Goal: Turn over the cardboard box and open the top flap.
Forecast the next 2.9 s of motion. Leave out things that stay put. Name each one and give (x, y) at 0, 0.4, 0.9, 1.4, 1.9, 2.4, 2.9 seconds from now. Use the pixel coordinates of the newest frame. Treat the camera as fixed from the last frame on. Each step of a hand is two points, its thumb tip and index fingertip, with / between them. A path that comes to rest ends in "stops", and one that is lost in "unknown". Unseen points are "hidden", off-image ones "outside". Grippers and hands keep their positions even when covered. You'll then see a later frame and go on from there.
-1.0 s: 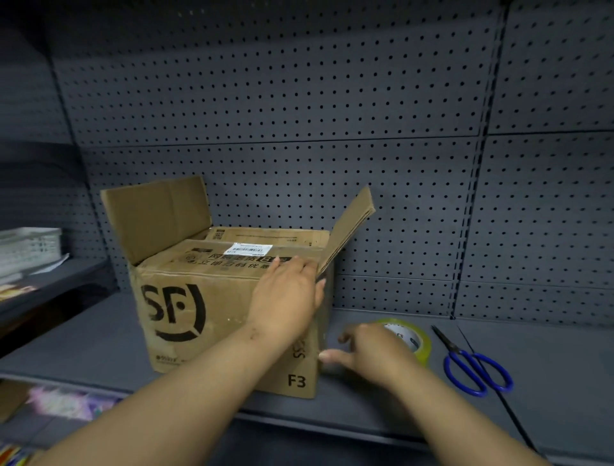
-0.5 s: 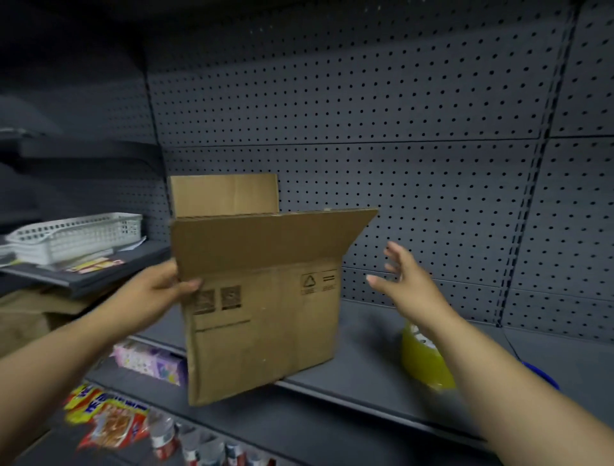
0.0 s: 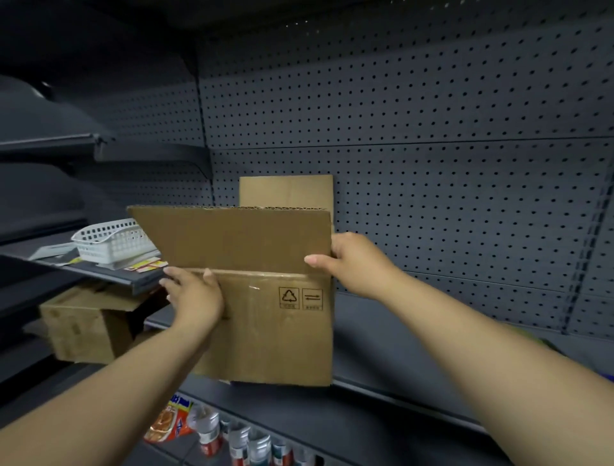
brown SF cardboard box: (261, 293) (267, 295) (246, 294) (277, 296) (297, 290) (314, 285) (321, 286)
left hand: (204, 268)/(168, 267) (226, 253)/(229, 242) (224, 262)/(219, 241) (213, 248)/(228, 239) (232, 239)/(242, 254) (246, 230)/(253, 256) (246, 233)/(259, 260)
right hand: (302, 253)/(314, 265) (224, 259)/(221, 269) (246, 256)/(227, 248) (277, 278)/(284, 269) (405, 270)/(398, 245) (398, 272)/(403, 279) (403, 300)/(409, 303)

